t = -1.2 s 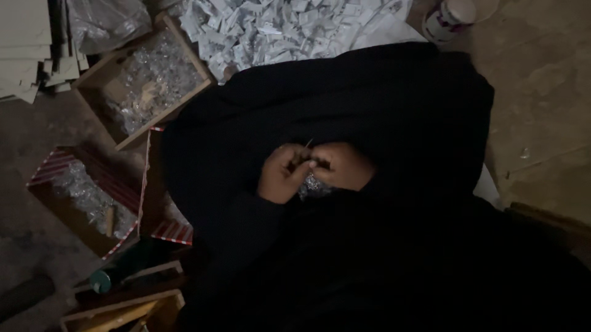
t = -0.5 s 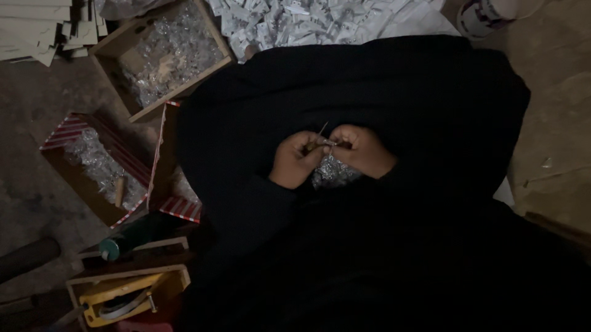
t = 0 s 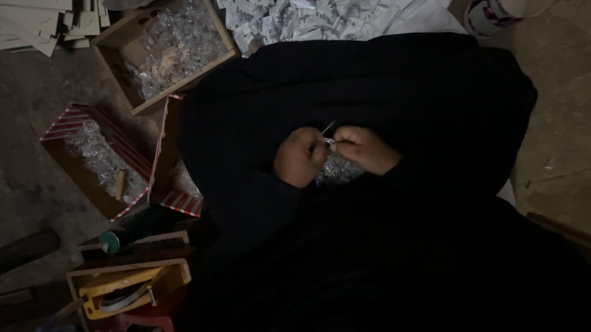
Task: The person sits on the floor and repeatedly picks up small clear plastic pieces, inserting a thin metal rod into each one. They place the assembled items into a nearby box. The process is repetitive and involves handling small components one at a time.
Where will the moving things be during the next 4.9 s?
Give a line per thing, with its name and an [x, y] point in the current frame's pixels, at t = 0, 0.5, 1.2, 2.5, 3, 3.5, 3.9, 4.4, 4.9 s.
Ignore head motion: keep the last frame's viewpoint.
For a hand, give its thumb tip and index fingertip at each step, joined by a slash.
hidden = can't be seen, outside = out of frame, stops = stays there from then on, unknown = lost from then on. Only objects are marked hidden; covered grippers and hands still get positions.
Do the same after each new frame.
thin metal rod tool: [327, 129] [320, 126] [325, 127] [155, 108] [213, 115] [266, 121] [304, 125] [313, 131] [316, 132]
small clear plastic piece: [328, 141] [326, 138] [325, 137] [170, 109] hidden hidden hidden hidden hidden
small clear plastic piece: hidden hidden hidden hidden hidden [308, 138] [321, 143] stops
left hand: [321, 145]/[321, 141] [313, 141]/[312, 138] [322, 145]/[321, 143] [167, 121]/[165, 119] [163, 143]/[156, 144] [319, 154]/[317, 145] [311, 145]/[317, 142] [318, 148]/[318, 148] [319, 150]/[322, 147]
right hand: [333, 147]/[336, 153] [334, 143]/[337, 146] [335, 139]/[333, 139] [332, 137]/[330, 120] [335, 130]/[332, 111] [355, 107]/[354, 89] [329, 146]/[326, 134] [328, 149]/[327, 146] [329, 146]/[327, 142]

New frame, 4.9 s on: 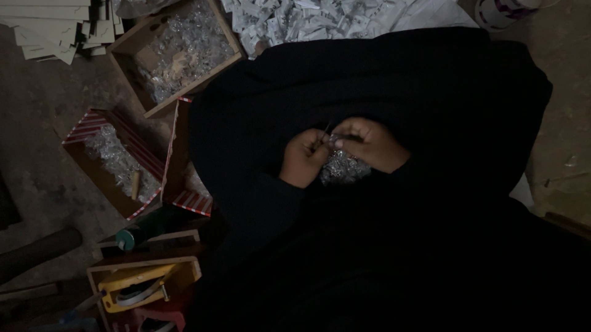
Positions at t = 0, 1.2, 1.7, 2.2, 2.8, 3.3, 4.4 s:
thin metal rod tool: [326, 130] [335, 138] [341, 125] [333, 134] [337, 137] [323, 129] [336, 135]
right hand: [340, 144]/[337, 140] [344, 127]/[342, 129] [335, 132]/[333, 135] [332, 154]/[334, 155] [340, 146]/[340, 144] [341, 133]/[339, 129] [337, 147]/[334, 145]

